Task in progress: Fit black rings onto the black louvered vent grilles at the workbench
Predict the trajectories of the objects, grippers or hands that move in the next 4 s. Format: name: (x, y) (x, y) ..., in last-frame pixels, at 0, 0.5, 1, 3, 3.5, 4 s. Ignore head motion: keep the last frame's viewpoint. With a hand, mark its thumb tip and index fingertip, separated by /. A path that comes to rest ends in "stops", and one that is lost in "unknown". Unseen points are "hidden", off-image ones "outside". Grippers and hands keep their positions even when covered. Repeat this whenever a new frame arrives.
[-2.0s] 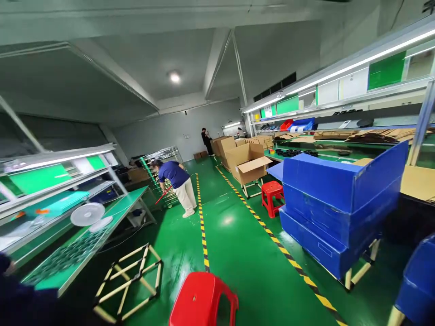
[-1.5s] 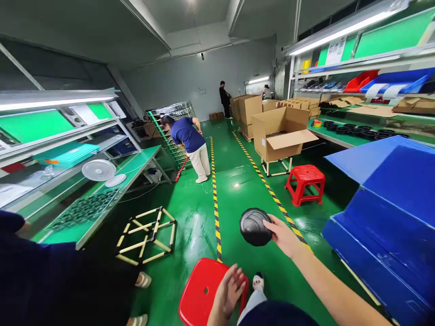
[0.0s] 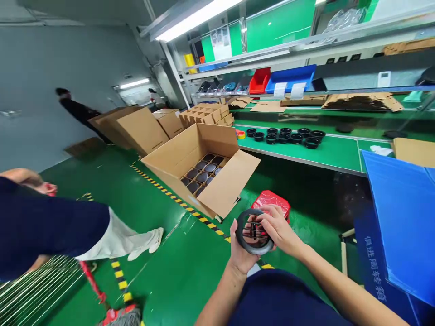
black louvered vent grille: (255, 232) (250, 175) (278, 145) (292, 120) (293, 122) (291, 130)
left hand: (236, 220)/(257, 218) (240, 169)/(257, 172) (265, 144)/(276, 147) (283, 122)/(291, 125) (285, 122)/(294, 127) (285, 128)/(293, 129)
right hand: (262, 219)/(255, 224) (271, 168)/(260, 174) (294, 129)/(283, 139) unknown

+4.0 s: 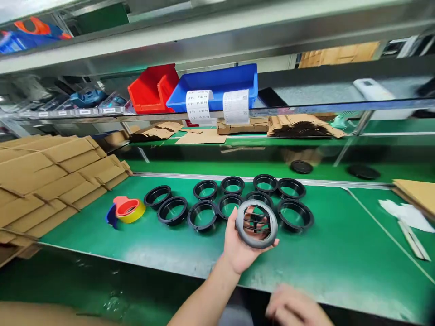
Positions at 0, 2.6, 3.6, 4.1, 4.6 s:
black louvered vent grille: (256, 224) (305, 189) stops
black louvered vent grille: (301, 167) (285, 168) (276, 222) (274, 222) (300, 219)

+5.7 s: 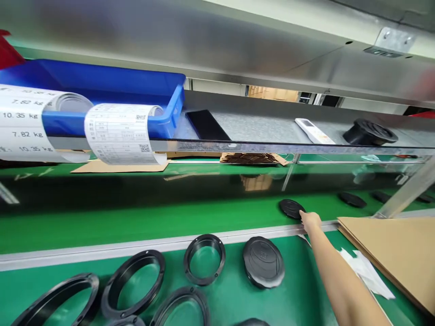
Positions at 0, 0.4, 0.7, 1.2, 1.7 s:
black louvered vent grille: hidden (254, 259) outside outside outside

